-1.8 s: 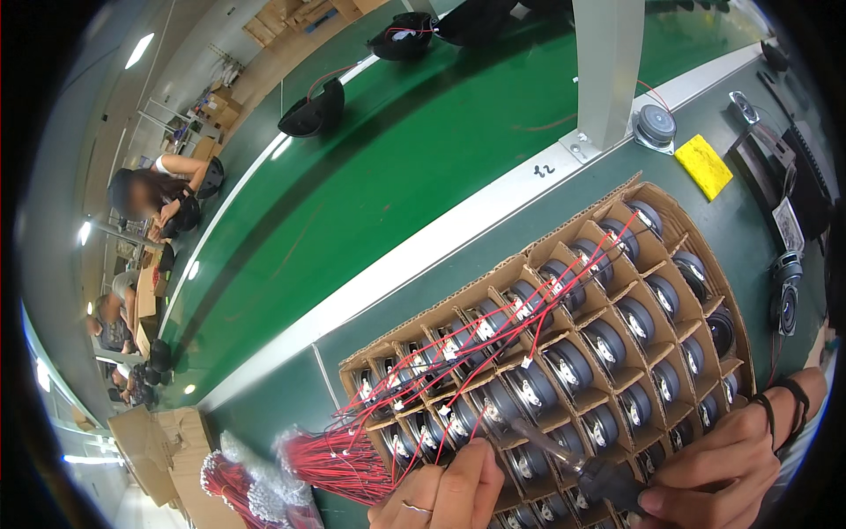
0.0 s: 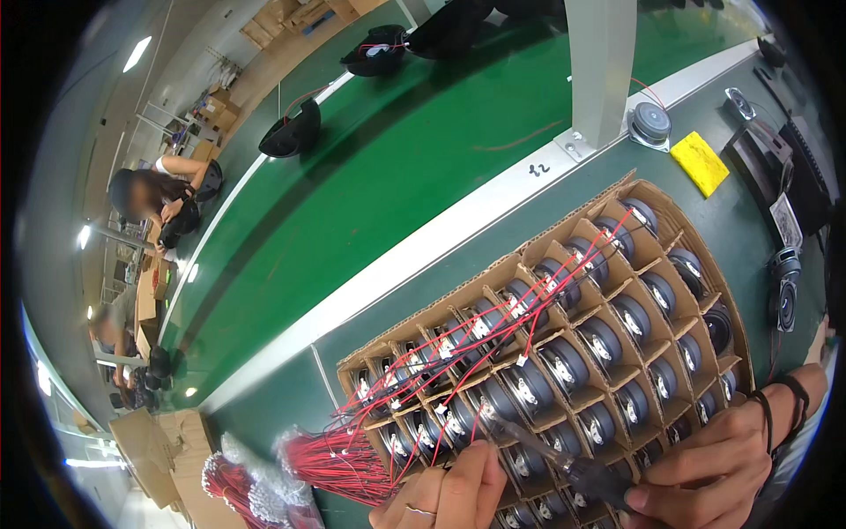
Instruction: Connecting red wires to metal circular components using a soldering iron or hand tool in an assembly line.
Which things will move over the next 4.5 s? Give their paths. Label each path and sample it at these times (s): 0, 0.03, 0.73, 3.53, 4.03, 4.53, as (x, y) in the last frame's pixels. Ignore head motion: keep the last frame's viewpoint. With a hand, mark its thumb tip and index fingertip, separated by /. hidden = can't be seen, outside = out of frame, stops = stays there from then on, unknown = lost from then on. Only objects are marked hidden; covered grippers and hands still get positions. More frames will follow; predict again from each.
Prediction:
right hand: (641, 506)/(651, 525) (641, 506)/(650, 524) (640, 506)/(653, 521) (650, 523)/(653, 528) stops

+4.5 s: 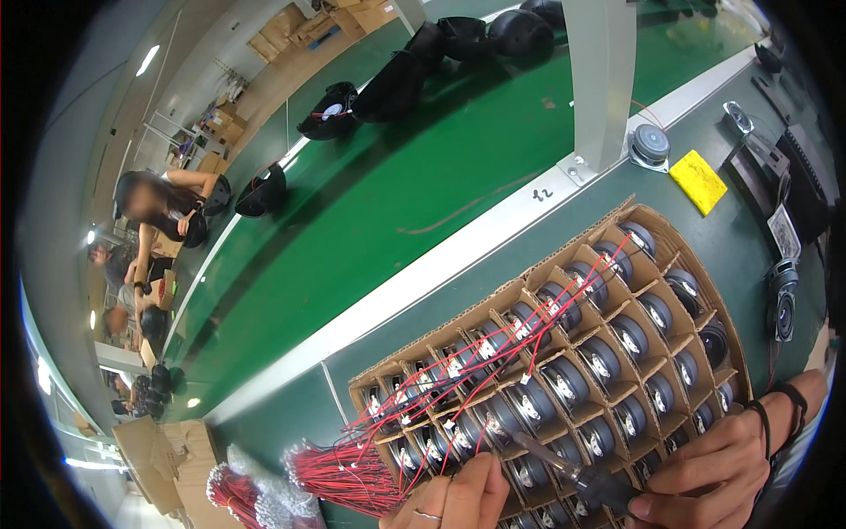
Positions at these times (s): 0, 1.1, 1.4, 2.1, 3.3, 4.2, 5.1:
black-handled soldering iron: (592, 481) (615, 422) stops
left hand: (490, 460)/(491, 458) (491, 462)/(490, 458) (487, 463)/(489, 459) (488, 462)/(486, 459) (489, 462)/(487, 459) (469, 465)/(469, 458) (465, 465)/(471, 455)
right hand: (653, 527)/outside (645, 470)/(664, 504) (643, 471)/(663, 504) (643, 470)/(665, 501) (648, 466)/(668, 497) (651, 476)/(670, 497) (649, 475)/(667, 498)

